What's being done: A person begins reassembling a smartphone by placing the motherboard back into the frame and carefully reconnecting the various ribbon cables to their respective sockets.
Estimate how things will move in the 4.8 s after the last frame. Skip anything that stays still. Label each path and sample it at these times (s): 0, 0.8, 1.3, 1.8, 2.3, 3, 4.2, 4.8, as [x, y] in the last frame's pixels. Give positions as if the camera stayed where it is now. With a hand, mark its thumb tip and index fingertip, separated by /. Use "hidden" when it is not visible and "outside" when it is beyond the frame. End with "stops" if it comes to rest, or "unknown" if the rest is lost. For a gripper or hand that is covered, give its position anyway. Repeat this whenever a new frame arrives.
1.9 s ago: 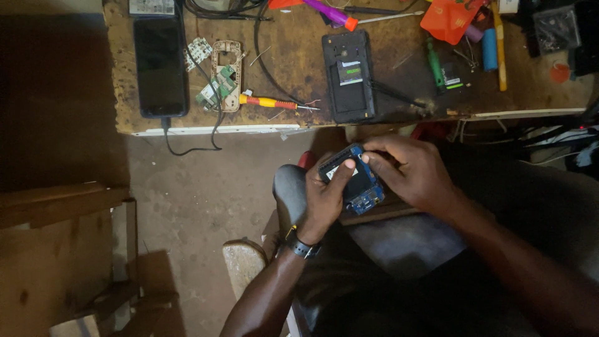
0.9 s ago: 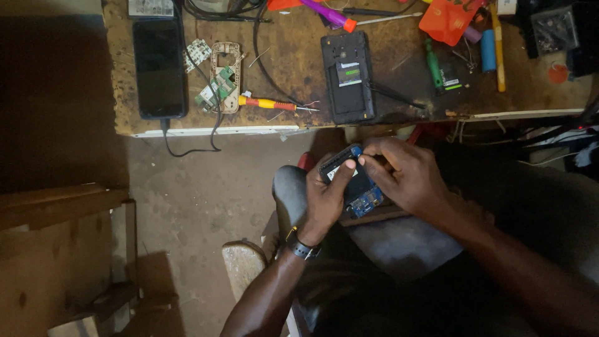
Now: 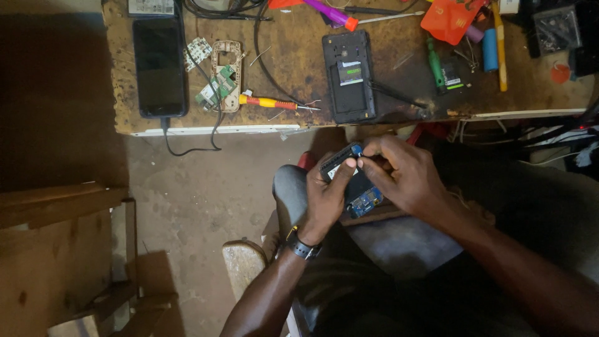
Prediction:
left hand: [355, 159]/[358, 160] [355, 159]/[357, 161] [356, 161]/[356, 166] [354, 161]/[352, 170] [356, 167]/[355, 170] [351, 165]/[353, 166] [354, 172]/[351, 183] [356, 171]/[351, 185]

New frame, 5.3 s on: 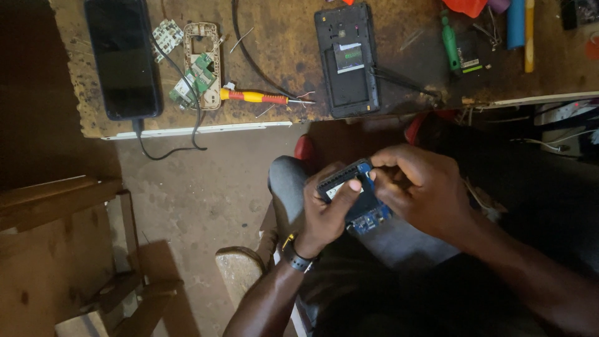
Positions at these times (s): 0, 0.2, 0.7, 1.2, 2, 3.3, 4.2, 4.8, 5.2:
left hand: [360, 177]/[356, 192] [358, 177]/[356, 186] [356, 176]/[357, 176] [361, 178]/[356, 187] [355, 177]/[353, 188] [357, 175]/[356, 188] stops

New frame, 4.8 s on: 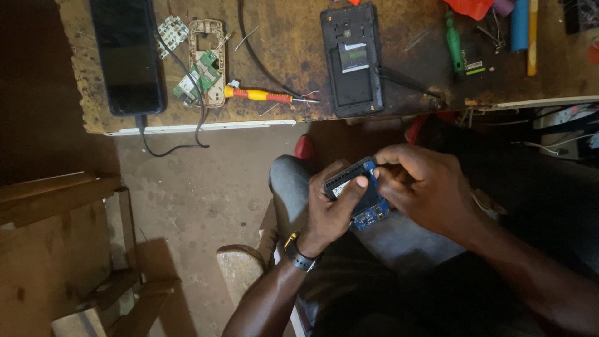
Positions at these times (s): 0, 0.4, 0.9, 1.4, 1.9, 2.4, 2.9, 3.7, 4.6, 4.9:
left hand: [364, 177]/[359, 192] [364, 176]/[361, 191] [362, 177]/[358, 192] [365, 177]/[358, 194] [366, 179]/[359, 194] [366, 178]/[360, 195] [365, 177]/[359, 193] [357, 174]/[355, 178] [357, 177]/[357, 178] [361, 177]/[361, 180]
right hand: [376, 173]/[375, 160] [380, 177]/[378, 161] [380, 171]/[373, 162] [376, 176]/[373, 164] [381, 178]/[378, 163] [379, 177]/[376, 163] [377, 176]/[373, 162] [375, 181]/[364, 167] [377, 184]/[368, 172] [380, 176]/[368, 170]

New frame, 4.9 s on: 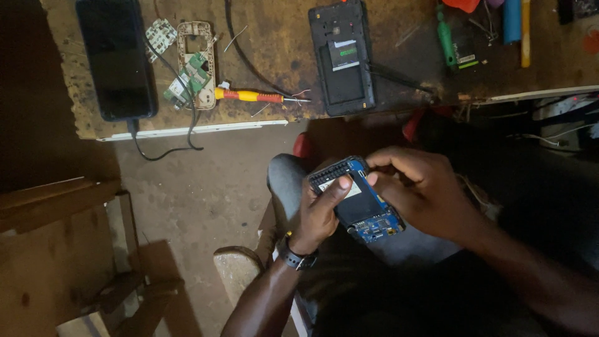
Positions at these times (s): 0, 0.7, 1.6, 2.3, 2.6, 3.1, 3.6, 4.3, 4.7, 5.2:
right hand: [371, 175]/[359, 169] [370, 173]/[367, 161] [372, 174]/[361, 161] [364, 171]/[371, 162] [366, 170]/[368, 164] [357, 177]/[373, 167] [367, 176]/[368, 171] [359, 173]/[370, 163] [371, 165]/[372, 156] [373, 163]/[373, 155]

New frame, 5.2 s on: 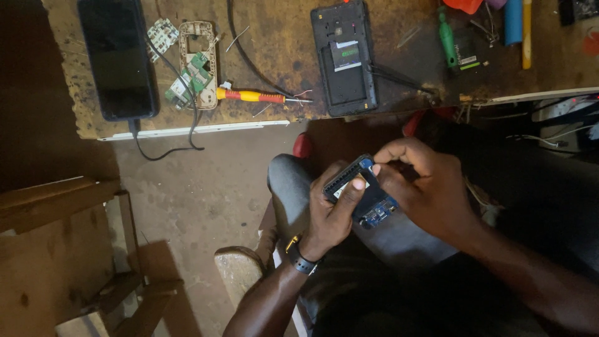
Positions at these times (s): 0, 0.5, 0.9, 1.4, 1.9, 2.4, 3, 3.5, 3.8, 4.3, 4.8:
right hand: [376, 164]/[376, 156] [374, 176]/[374, 158] [370, 172]/[378, 162] [369, 170]/[373, 164] [370, 174]/[374, 168] [366, 174]/[373, 165] [362, 177]/[373, 166] [367, 171]/[370, 164] [373, 168]/[377, 152] [377, 162]/[374, 150] [367, 167]/[360, 154]

